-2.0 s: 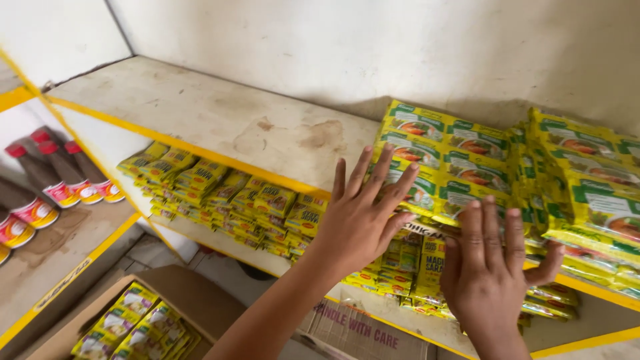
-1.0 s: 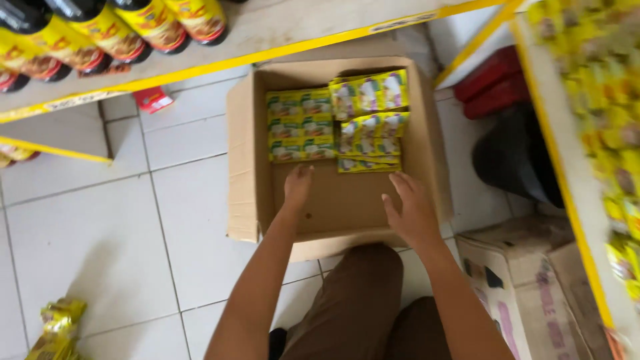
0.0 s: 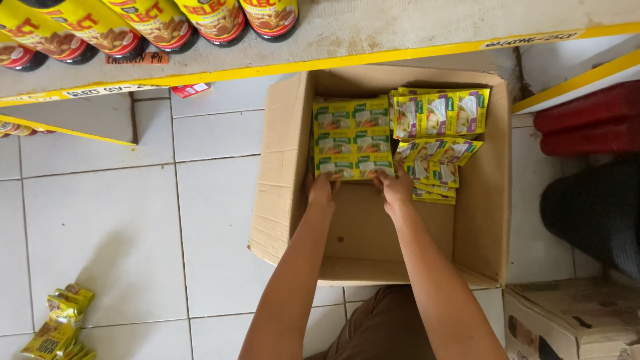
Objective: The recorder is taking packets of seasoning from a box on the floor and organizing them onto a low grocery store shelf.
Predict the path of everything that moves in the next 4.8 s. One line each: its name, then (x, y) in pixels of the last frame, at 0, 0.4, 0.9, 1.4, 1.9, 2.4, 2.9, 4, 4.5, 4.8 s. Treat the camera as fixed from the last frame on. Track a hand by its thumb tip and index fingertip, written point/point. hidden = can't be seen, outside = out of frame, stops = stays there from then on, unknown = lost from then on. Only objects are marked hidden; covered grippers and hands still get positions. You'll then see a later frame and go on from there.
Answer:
green-yellow Knorr Original sachet sheets: (352, 138) (355, 173) (424, 221) hidden hidden hidden hidden hidden hidden hidden
left hand: (331, 174)/(331, 171) (325, 200)/(321, 191) (374, 238)/(377, 201) outside unknown
right hand: (379, 171)/(382, 163) (387, 203)/(386, 193) (461, 267)/(466, 236) outside unknown

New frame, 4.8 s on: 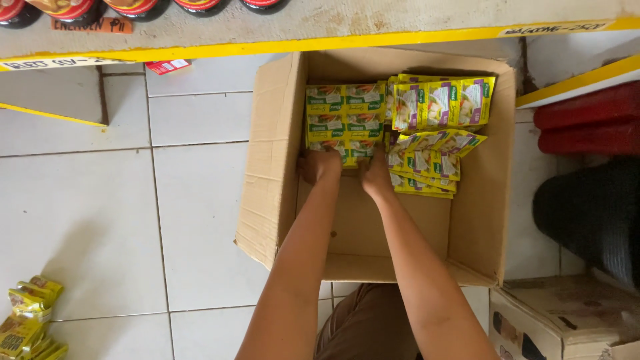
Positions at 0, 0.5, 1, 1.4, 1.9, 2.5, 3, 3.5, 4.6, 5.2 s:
green-yellow Knorr Original sachet sheets: (345, 122) (338, 142) (357, 175) (540, 294) hidden hidden hidden hidden hidden hidden
purple-yellow Knorr Gabi sachet strip: (434, 148) (434, 148) (434, 148) (434, 148) (434, 148) (434, 148) (434, 148) (434, 148) (434, 148) (420, 164)
left hand: (327, 145)/(305, 150) (335, 165)/(314, 159) (355, 200)/(344, 166) (533, 313)/(547, 261) unknown
right hand: (363, 156)/(378, 139) (361, 170)/(371, 152) (391, 215)/(388, 195) (533, 319)/(539, 274) unknown

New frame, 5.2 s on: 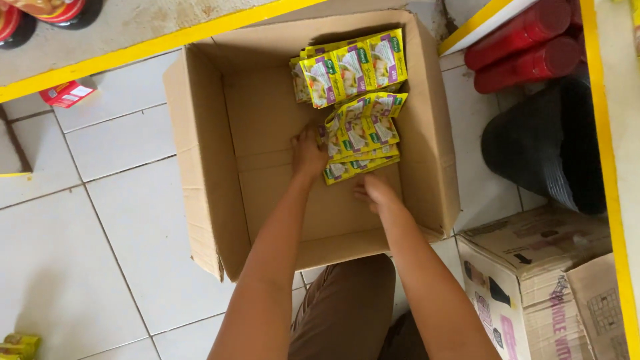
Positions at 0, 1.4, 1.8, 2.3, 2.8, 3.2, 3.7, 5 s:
purple-yellow Knorr Gabi sachet strip: (362, 125) (501, 227) hidden hidden outside outside outside outside
purple-yellow Knorr Gabi sachet strip: hidden hidden (412, 151) (412, 151) (412, 151) (412, 151) (412, 151) (361, 141)
left hand: (323, 141)/(312, 121) (477, 255)/(467, 205) unknown
right hand: (363, 177)/(360, 174) (521, 274)/(529, 228) unknown

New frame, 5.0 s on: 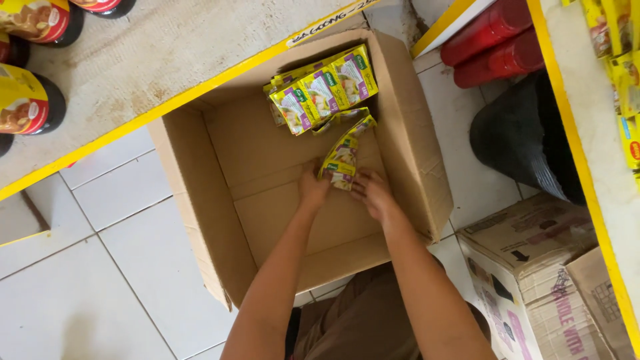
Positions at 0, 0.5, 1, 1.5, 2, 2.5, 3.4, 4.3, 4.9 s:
purple-yellow Knorr Gabi sachet strip: (345, 155) (350, 145) (347, 163) (350, 176) (367, 214) (518, 319) hidden hidden hidden
left hand: (330, 169)/(321, 157) (333, 150)/(327, 157) (320, 175)/(315, 164) (342, 189)/(329, 187) (361, 224)/(351, 196) (472, 304)/(470, 226) unknown
right hand: (357, 177)/(356, 171) (347, 176)/(341, 178) (360, 175)/(356, 177) (362, 187)/(358, 184) (379, 219)/(379, 204) (481, 351)/(556, 300) unknown

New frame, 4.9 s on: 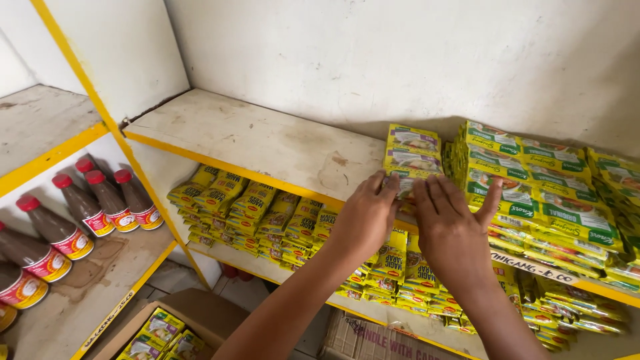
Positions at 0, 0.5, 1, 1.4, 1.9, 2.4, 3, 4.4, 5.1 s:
purple-yellow Knorr Gabi sachet strip: (413, 160) (401, 181) hidden hidden hidden hidden hidden hidden hidden
purple-yellow Knorr Gabi sachet strip: (185, 348) (185, 348) (185, 348) (185, 348) outside outside outside (440, 174) (442, 160)
left hand: (395, 205)/(395, 177) (302, 259)/(289, 231) outside outside outside outside outside (410, 153)/(405, 148) (422, 183)/(401, 145)
right hand: (425, 214)/(419, 185) (342, 254)/(340, 222) outside/(205, 351) outside outside outside outside (448, 213)/(473, 180) (444, 212)/(461, 173)

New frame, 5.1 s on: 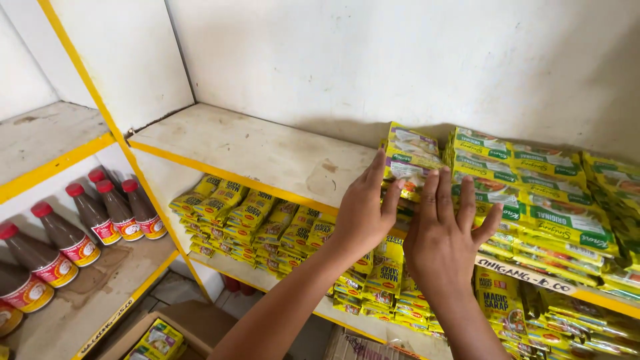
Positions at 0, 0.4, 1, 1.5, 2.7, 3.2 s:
purple-yellow Knorr Gabi sachet strip: (413, 160) (421, 171) stops
purple-yellow Knorr Gabi sachet strip: (155, 343) (155, 343) (155, 343) outside outside (250, 280)
left hand: (400, 184)/(380, 149) (333, 212)/(298, 170) outside outside outside (238, 355)/(215, 302)
right hand: (422, 212)/(436, 174) (388, 240)/(403, 207) (207, 353)/(198, 334) outside outside (294, 341)/(301, 286)

